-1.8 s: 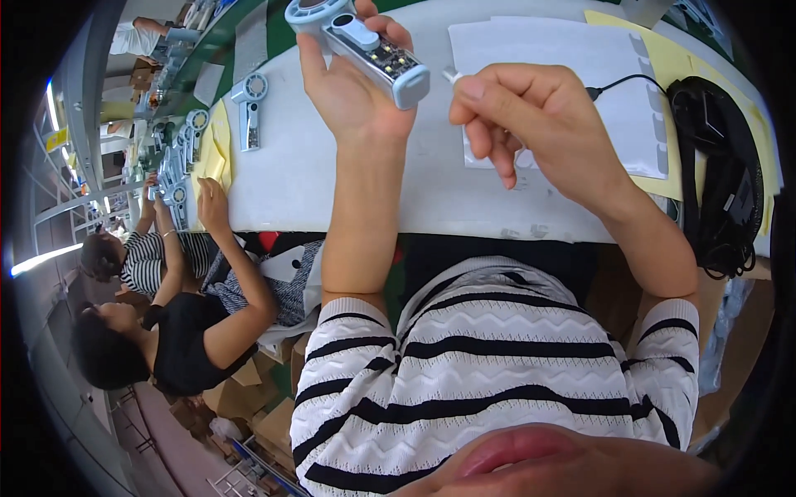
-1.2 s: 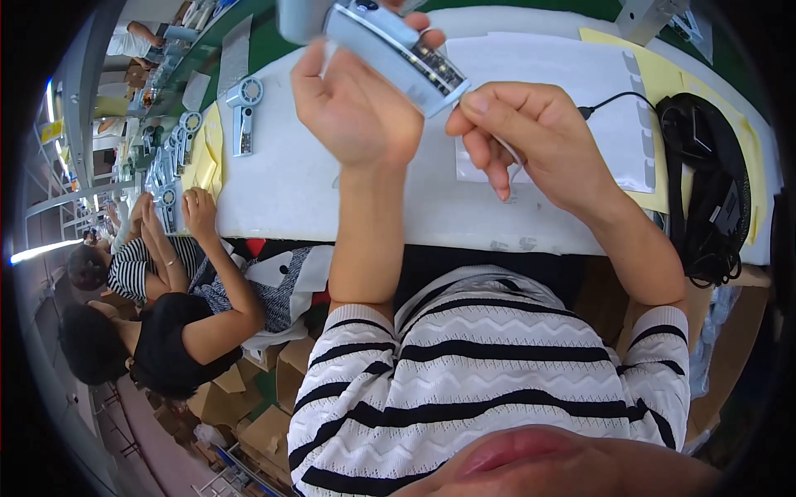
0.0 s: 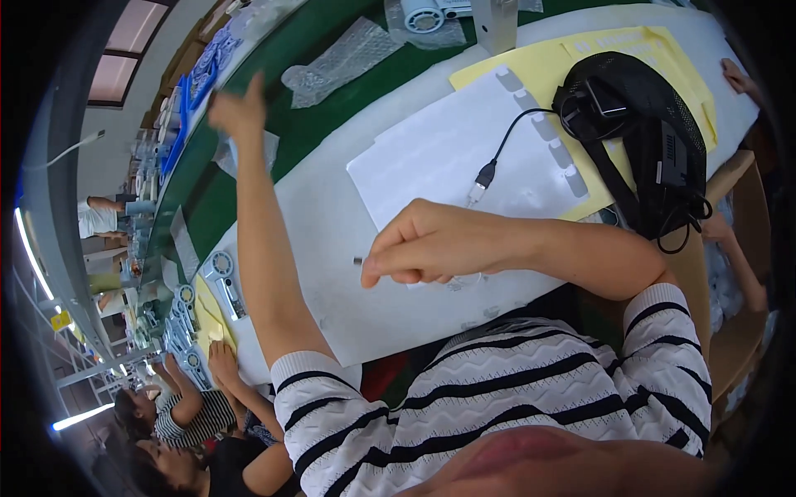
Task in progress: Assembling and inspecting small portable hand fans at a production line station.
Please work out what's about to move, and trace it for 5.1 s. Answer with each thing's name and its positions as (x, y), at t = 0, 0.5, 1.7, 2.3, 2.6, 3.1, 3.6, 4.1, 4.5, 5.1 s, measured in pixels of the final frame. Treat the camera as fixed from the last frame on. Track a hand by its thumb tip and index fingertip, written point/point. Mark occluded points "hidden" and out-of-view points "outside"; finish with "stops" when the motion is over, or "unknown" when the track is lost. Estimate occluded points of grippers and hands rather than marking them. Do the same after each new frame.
light blue hand fan: (175, 251) (172, 287) stops
light blue hand fan: (442, 12) (340, 35) (291, 190) (300, 168) (266, 169) (238, 208) (266, 230) (235, 299) (233, 308) (233, 308)
light blue hand fan: hidden hidden hidden hidden hidden (296, 93) (293, 106) (292, 112) (291, 114) (289, 192)
white USB charging cable: (396, 265) (386, 241) (438, 226) (448, 208) (452, 195) (432, 219) (455, 232) (426, 240) (431, 239) (433, 243)
left hand: (271, 75)/(245, 91) (326, 9)/(314, 4) (249, 109)/(275, 88) (274, 110)/(294, 87) (279, 120)/(281, 68) (262, 176)/(268, 70) (240, 175)/(254, 157) (228, 290)/(227, 296) (299, 95)/(277, 104) (257, 149)/(299, 122)
right hand: (380, 272)/(390, 290) (378, 252)/(378, 275) (386, 171)/(376, 195) (394, 152)/(377, 165) (400, 148)/(386, 152) (392, 185)/(385, 194) (387, 174)/(390, 195) (394, 209)/(396, 244) (389, 218)/(396, 244) (385, 207)/(383, 241)

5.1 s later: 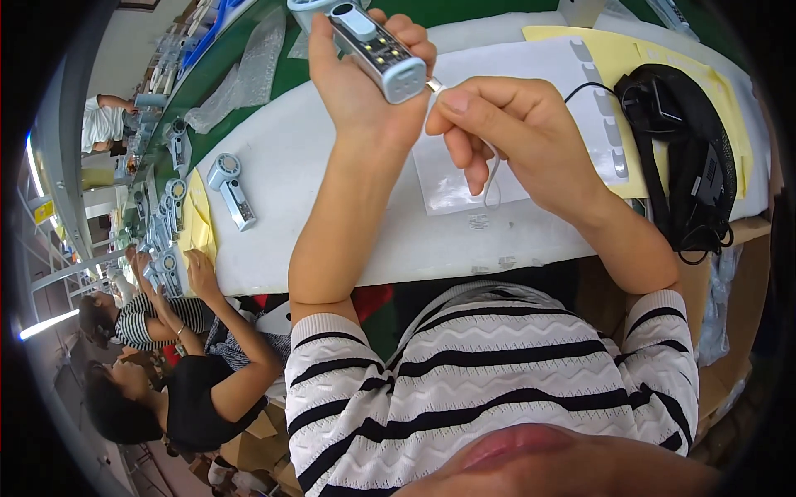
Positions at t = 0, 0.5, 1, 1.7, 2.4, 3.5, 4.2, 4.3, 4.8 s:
light blue hand fan: (364, 41) (372, 41) (381, 10) (250, 121) (256, 164) stops
light blue hand fan: hidden hidden outside outside outside outside (226, 89) (194, 130) (238, 193)
white USB charging cable: (493, 155) (498, 167) (527, 126) (483, 170) (484, 177) (536, 130) (517, 163) (502, 171) (478, 162)
left hand: (320, 19)/(376, 4) (309, 29)/(381, 16) outside (239, 127)/(251, 122) outside outside (219, 57)/(231, 44) (189, 130)/(201, 117) (230, 202)/(239, 200)
right hand: (454, 102)/(437, 138) (459, 109)/(440, 143) (485, 54)/(459, 77) (441, 151)/(433, 165) (440, 128)/(434, 152) (505, 56)/(475, 75) (471, 97)/(468, 121) (457, 114)/(455, 139) (436, 154)/(439, 171)

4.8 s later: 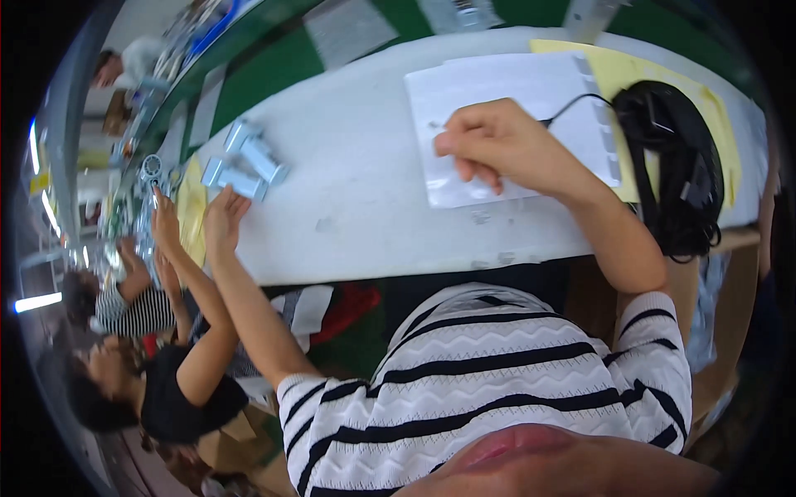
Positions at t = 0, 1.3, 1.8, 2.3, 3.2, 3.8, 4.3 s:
light blue hand fan: (234, 180) (255, 165) (255, 165) hidden hidden hidden hidden
light blue hand fan: (466, 10) (420, 47) (419, 12) (294, 58) (548, 209) (543, 213) (534, 203)
white USB charging cable: (485, 155) (510, 167) (522, 143) (481, 144) stops
gray sticker: hidden hidden hidden hidden (618, 172) (603, 169) (595, 165)
left hand: (225, 188)/(234, 188) (418, 20)/(429, 19) (400, 4)/outside (266, 45)/(292, 28) (559, 235)/(549, 196) (564, 249)/(558, 197) (561, 236)/(561, 183)
right hand: (445, 145)/(446, 163) (474, 108)/(462, 132) (489, 78)/(472, 92) (447, 118)/(446, 91) (623, 190)/(625, 161) (614, 169)/(614, 160) (602, 162)/(605, 158)

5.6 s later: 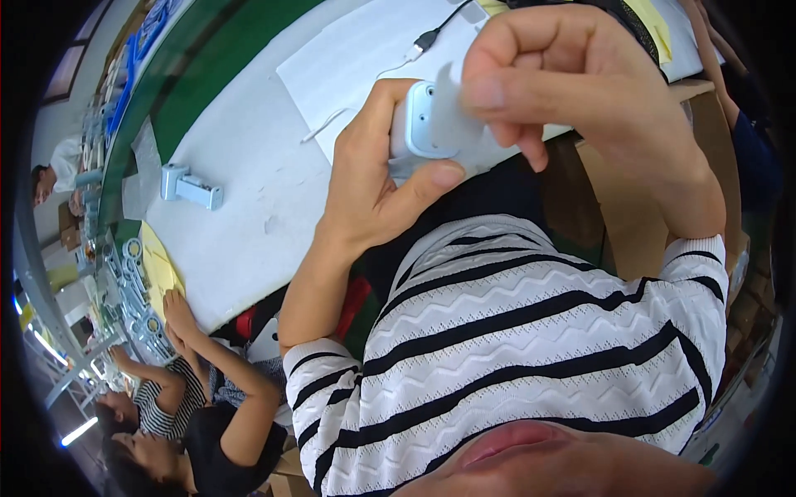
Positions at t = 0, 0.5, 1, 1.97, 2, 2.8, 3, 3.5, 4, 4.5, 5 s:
light blue hand fan: (420, 124) (444, 108) (445, 115) (403, 123) (385, 121) (212, 196) (196, 178) (162, 141) (163, 165) stops
white USB charging cable: (348, 109) (348, 109) (348, 109) (348, 109) (348, 109) (348, 109) (348, 109) (348, 109) (348, 109) (432, 41) hidden
gray sticker: (453, 114) (459, 106) (459, 115) (449, 104) (431, 104) (192, 129) (150, 144) hidden hidden hidden hidden
white sticker backing sheet: (379, 68) (379, 68) (379, 68) (379, 68) (379, 68) (379, 68) (379, 68) (379, 68) (379, 68) (379, 68) outside
black USB extension cable: (449, 17) (449, 17) (449, 17) (449, 17) (449, 17) (449, 17) (449, 17) (449, 17) (449, 17) (449, 17) outside
left hand: (479, 174)/(442, 110) (492, 143)/(453, 83) (498, 153)/(453, 85) (454, 130)/(413, 81) (413, 131)/(386, 87) (172, 216)/(166, 135) (202, 189)/(172, 136) (180, 142)/(179, 119) (270, 97)/(268, 56) outside unknown
right hand: (468, 95)/(459, 98) (462, 97)/(459, 100) (468, 108)/(471, 117) (428, 29)/(409, 33) (423, 30)/(404, 33) (404, 53)/(379, 31) (414, 46)/(389, 22) (464, 31)/(444, 9) (562, 19)/outside (542, 21)/outside (538, 11)/outside

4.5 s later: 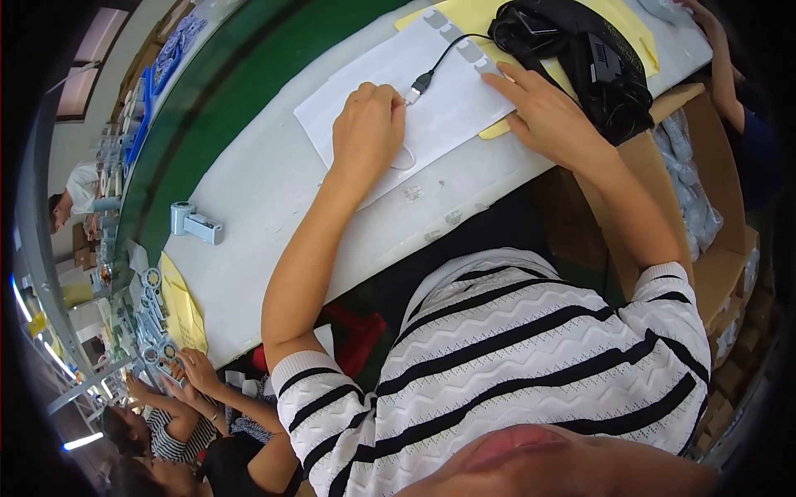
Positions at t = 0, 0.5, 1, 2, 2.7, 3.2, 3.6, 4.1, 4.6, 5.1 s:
light blue hand fan: hidden hidden outside outside outside (243, 48) (237, 158) (252, 161) (251, 163) (219, 165)
white USB charging cable: (405, 152) outside (343, 34) (342, 23) (363, 131) (385, 152) (309, 157) (329, 160) (323, 151) (318, 151)
white sticker backing sheet: (408, 109) (402, 102) (401, 103) (392, 102) stops
black USB extension cable: (448, 50) (431, 12) (417, 57) stops
left hand: (399, 107)/(389, 100) outside (371, 136)/(324, 122) (358, 138)/(341, 120) outside (297, 8)/(303, 13) (238, 122)/(253, 121) (243, 131)/(259, 132) (238, 142)/(254, 138) (215, 145)/(234, 132)
right hand: (511, 116)/(493, 78) (507, 106)/(493, 77) (453, 90)/(439, 55) (309, 45)/(309, 45) (391, 145)/(379, 139) (418, 136)/(403, 139) (335, 176)/(340, 179) (324, 180)/(326, 182) (309, 166)/(325, 173) (307, 168)/(321, 181)

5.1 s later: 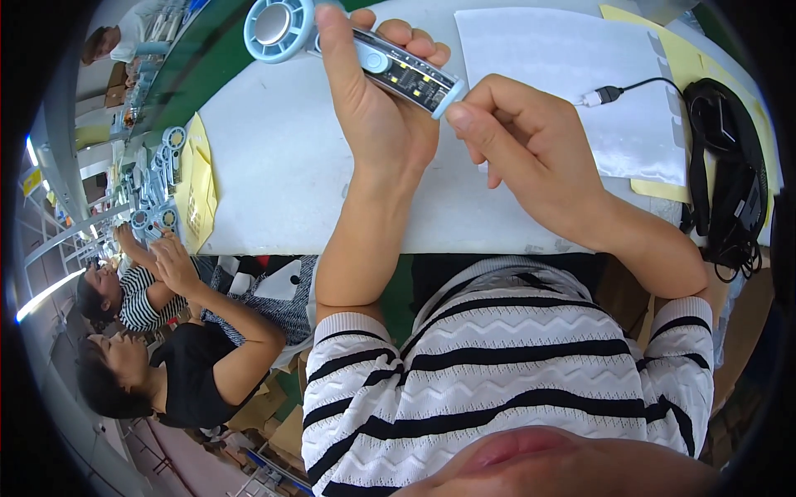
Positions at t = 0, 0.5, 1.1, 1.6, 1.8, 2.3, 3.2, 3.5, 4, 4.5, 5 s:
light blue hand fan: (363, 57) (385, 30) (217, 105) (233, 128) (233, 128) (233, 128) (233, 128) (233, 128) hidden hidden hidden
light blue hand fan: outside outside outside outside outside outside (389, 52) (375, 51) (364, 56) (368, 27) (389, 32)
white USB charging cable: (510, 119) (528, 82) (510, 132) (515, 130) (549, 180) (532, 164) hidden hidden (498, 126) (508, 103) (517, 96)
left hand: (344, 17)/(378, 11) outside (211, 111)/(217, 103) outside outside outside (374, 27)/(395, 31) (360, 33)/(381, 31) (340, 39)/(369, 33) (340, 19)/(374, 4) (385, 1)/(400, 5)
right hand: (462, 116)/(465, 138) (483, 62)/(468, 95) (448, 143)/(455, 157) (466, 157)/(469, 174) (467, 149)/(473, 166) (475, 149)/(484, 164) unknown

